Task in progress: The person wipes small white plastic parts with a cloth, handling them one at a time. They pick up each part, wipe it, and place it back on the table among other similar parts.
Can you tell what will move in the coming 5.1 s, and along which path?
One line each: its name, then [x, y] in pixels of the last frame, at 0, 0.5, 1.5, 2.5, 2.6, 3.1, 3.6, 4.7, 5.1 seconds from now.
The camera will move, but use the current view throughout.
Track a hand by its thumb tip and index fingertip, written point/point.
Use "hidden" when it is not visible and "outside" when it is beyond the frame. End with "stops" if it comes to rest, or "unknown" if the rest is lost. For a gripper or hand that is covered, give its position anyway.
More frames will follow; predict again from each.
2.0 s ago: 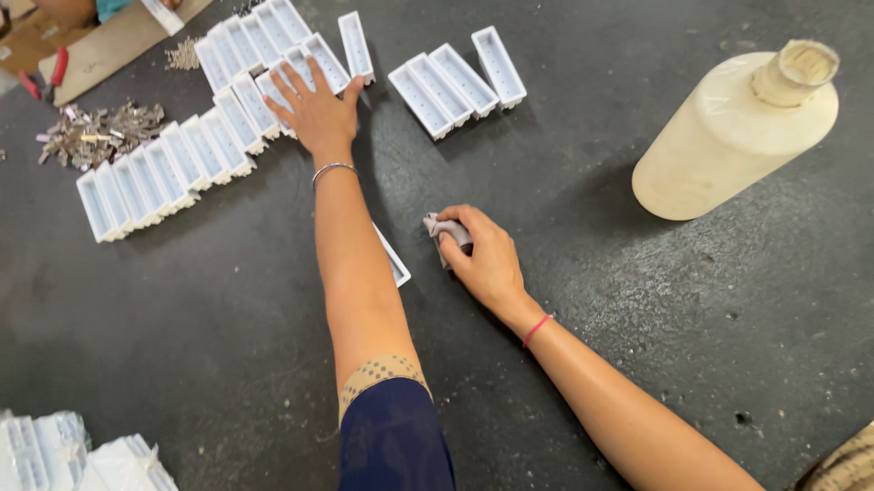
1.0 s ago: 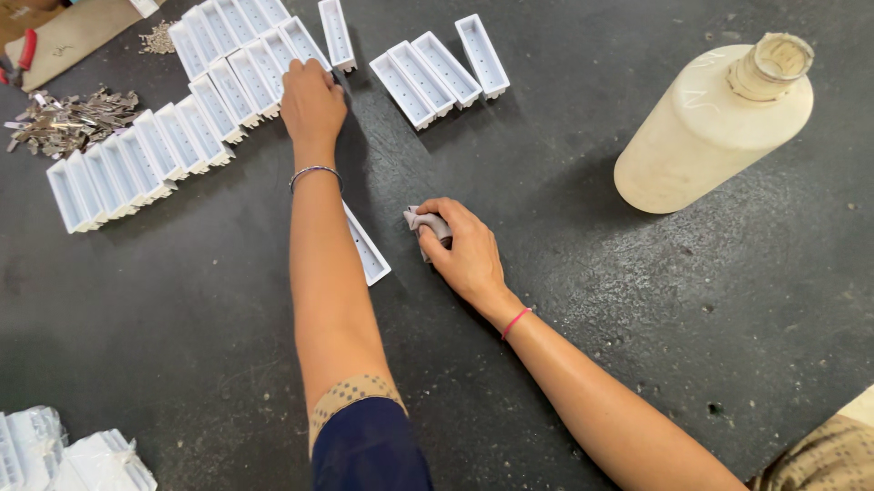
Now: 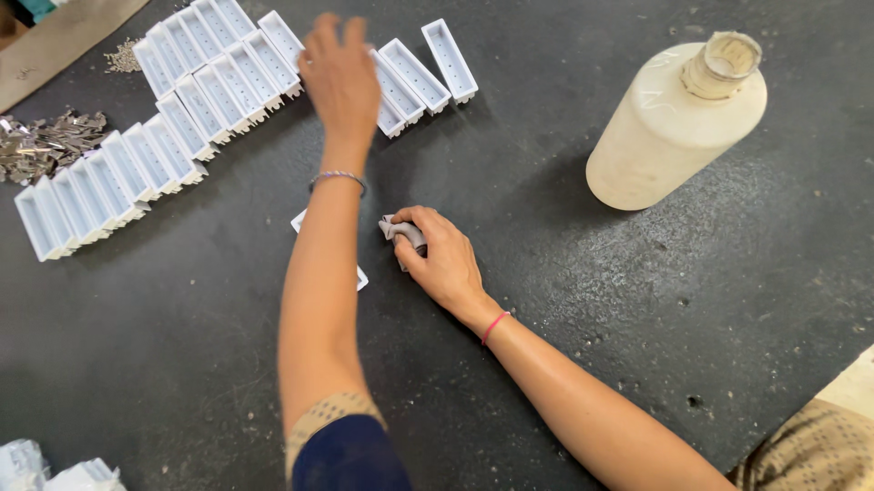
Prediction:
white plastic part: [329, 251] [329, 251] [329, 251] [329, 251] [329, 251] [329, 251] [329, 251] [316, 399] [283, 427]
bunch of three white plastic parts: [406, 86] [395, 82] [337, 127] [297, 96] stops
white plastic part: [449, 60] [449, 60] [449, 60] [449, 60] [449, 60] [411, 87] [328, 58] [325, 97] [325, 97]
grey cloth: [403, 233] [417, 245] [423, 251] [419, 249] [425, 252] [421, 256] [414, 247] [398, 314] [285, 424]
left hand: [371, 46]/[358, 14] [452, 108]/[432, 63] [402, 161]/[384, 113] [444, 74]/[413, 1] [493, 91]/[465, 35] [447, 131]/[426, 113] [367, 73]/[341, 53] [319, 431]/[305, 417] [280, 454]/[250, 409]
right hand: [402, 238]/[399, 219] [401, 241]/[411, 222] [421, 256]/[419, 235] [420, 255]/[417, 237] [413, 257]/[418, 240] [413, 258]/[416, 240] [409, 249]/[408, 229] [410, 295]/[394, 278] [299, 402]/[286, 393]

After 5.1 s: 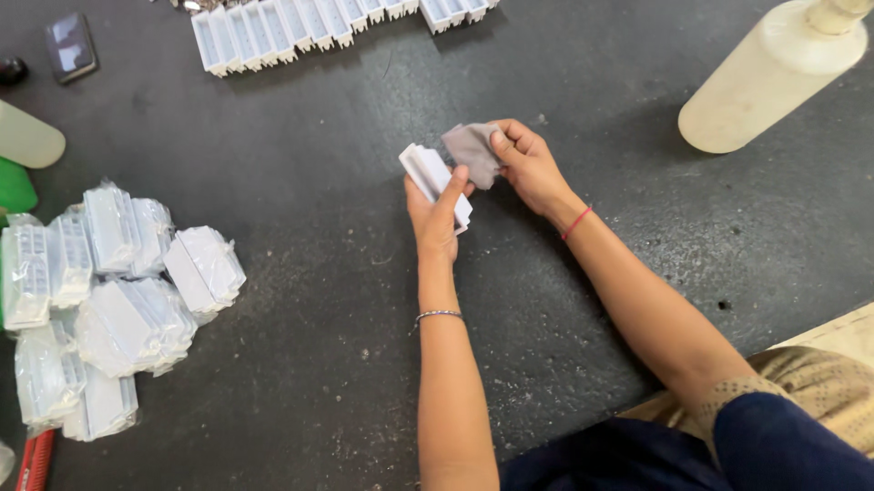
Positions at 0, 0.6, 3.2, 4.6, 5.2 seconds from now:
white plastic part: [436, 187] [404, 213] [386, 275] [390, 247] [432, 201]
grey cloth: [472, 151] [453, 186] hidden [763, 55] [510, 174]
large translucent white bottle: [769, 75] [769, 75] [690, 173] [724, 148] [755, 144]
left hand: [462, 172]/[431, 154] [442, 203]/[415, 164] [320, 235]/[354, 205] [368, 209]/[394, 200] [414, 178]/[424, 159]
right hand: [495, 131]/[481, 130] [476, 164]/[462, 165] [818, 114]/[847, 109] outside/[703, 48] [525, 167]/[502, 152]

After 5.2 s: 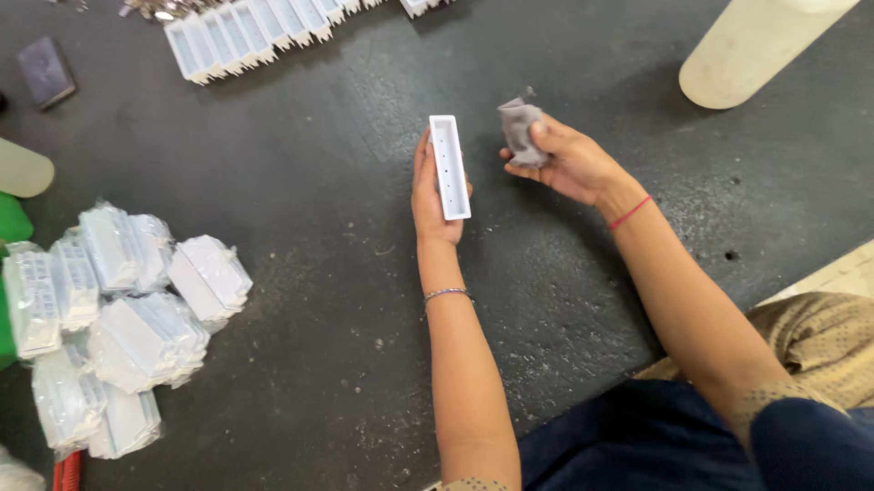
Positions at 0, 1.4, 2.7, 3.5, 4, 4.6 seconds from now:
white plastic part: [449, 166] [451, 167] [420, 173] [441, 183] [442, 177] [463, 175]
grey cloth: [522, 132] [513, 195] [516, 172] [498, 237] [517, 177] [496, 187]
left hand: [426, 149]/[434, 130] [433, 149]/[423, 125] [378, 170]/[384, 140] [414, 151]/[424, 137] [422, 152]/[438, 132] [438, 147]/[451, 118]
right hand: [537, 122]/[510, 112] [522, 196]/[496, 186] [519, 178]/[506, 157] [504, 239]/[482, 230] [523, 181]/[505, 162] [503, 206]/[481, 179]

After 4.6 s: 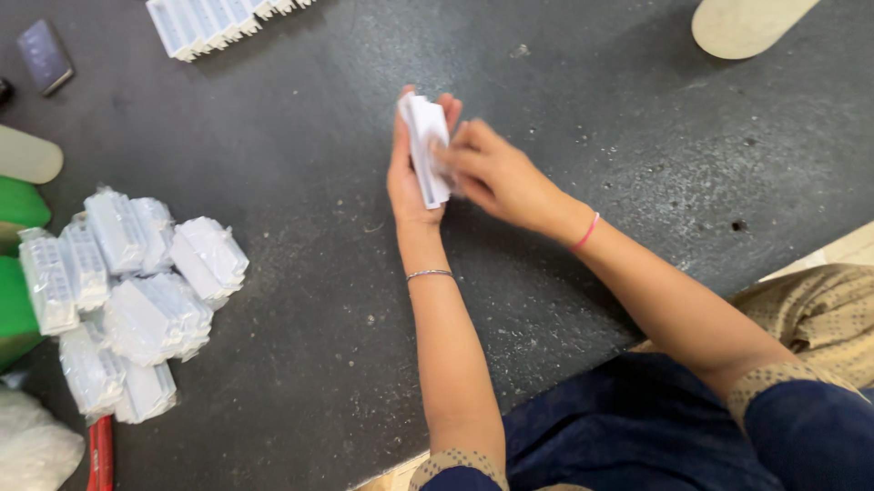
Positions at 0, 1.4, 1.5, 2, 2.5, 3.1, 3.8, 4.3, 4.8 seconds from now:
white plastic part: [426, 150] [400, 143] [417, 143] [461, 148] [444, 145] [406, 126] [409, 106] outside outside
grey cloth: [449, 164] [480, 119] [491, 106] [494, 96] [524, 102] [429, 190] [385, 144] [365, 52] [521, 67]
left hand: [395, 122]/[410, 88] [348, 138]/[366, 106] [367, 129]/[386, 100] [445, 113]/[448, 97] [415, 122]/[423, 102] [337, 139]/[338, 117] [324, 131]/[316, 121] [306, 135]/[312, 125] [337, 135]/[342, 124]
right hand: [459, 182]/[432, 156] [494, 130]/[473, 107] [505, 115]/[486, 90] [501, 117]/[493, 74] [525, 105]/[519, 86] [431, 198]/[401, 157] [384, 149]/[372, 131] [369, 53]/[353, 23] [524, 66]/[526, 44]

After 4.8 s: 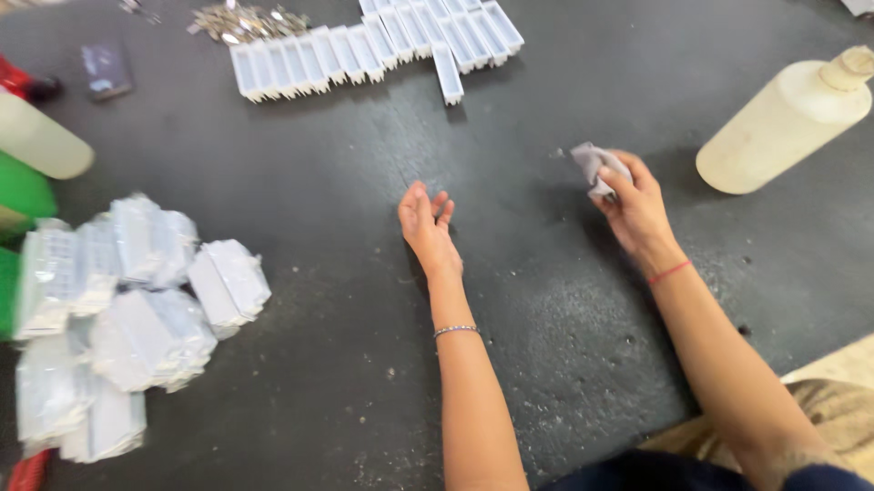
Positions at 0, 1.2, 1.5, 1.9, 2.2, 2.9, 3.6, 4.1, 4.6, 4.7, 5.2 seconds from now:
grey cloth: [597, 168] [615, 168] [634, 181] [645, 192] [663, 200] [647, 190] [575, 226] [586, 227] [575, 230] [577, 231] [586, 241]
plastic-wrapped pack of white parts: [229, 285] [229, 285] [229, 285] [264, 268] [330, 282] [494, 257] [504, 241] [514, 248] [513, 263] [512, 265] [517, 282]
left hand: [418, 193]/[418, 185] [480, 176]/[474, 166] [437, 202]/[420, 185] [318, 269]/[244, 250] [389, 300]/[350, 265] [552, 288]/[527, 243] [548, 263]/[514, 217] [558, 271]/[542, 228] [552, 262]/[543, 258] [541, 261]/[537, 259] [546, 277]/[560, 270]
right hand: [602, 167]/[602, 151] [615, 162]/[618, 150] [630, 175]/[631, 162] [641, 185]/[639, 171] [657, 190]/[656, 176] [658, 195]/[652, 165] [573, 256]/[558, 239] [569, 253]/[568, 240] [574, 253]/[571, 248] [573, 255]/[571, 249] [581, 285]/[573, 267]

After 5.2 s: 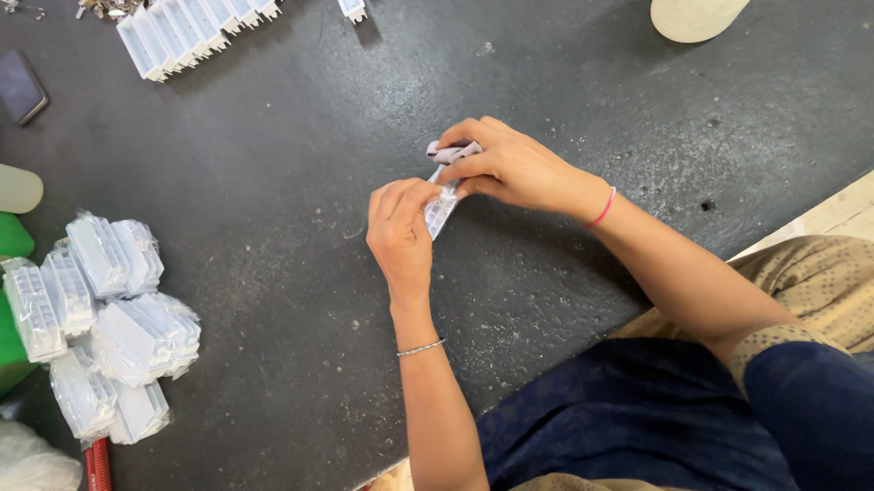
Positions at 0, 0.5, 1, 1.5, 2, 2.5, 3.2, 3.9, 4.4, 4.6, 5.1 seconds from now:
grey cloth: [453, 151] [457, 160] [456, 160] [444, 168] [441, 164] [462, 163] [462, 140] [469, 137] [474, 141] [479, 141] [483, 138]
plastic-wrapped pack of white parts: [437, 202] [429, 191] [430, 160] [441, 150] [437, 150] [426, 171] [429, 171] [435, 176] [437, 173] stops
left hand: [422, 199]/[431, 189] [406, 183]/[404, 178] [430, 191]/[423, 179] [419, 193]/[416, 184] [408, 197]/[402, 185] [477, 196]/[406, 143] [479, 186]/[421, 136] [458, 176]/[443, 162] [452, 177]/[451, 171] [447, 179]/[448, 174] [438, 179]/[435, 168]
right hand: [460, 198]/[446, 181] [448, 197]/[453, 182] [453, 191]/[457, 184] [447, 198]/[433, 181] [444, 195]/[433, 178] [446, 177]/[439, 159] [463, 170]/[446, 158] [459, 163]/[452, 152] [461, 171]/[455, 161] stops

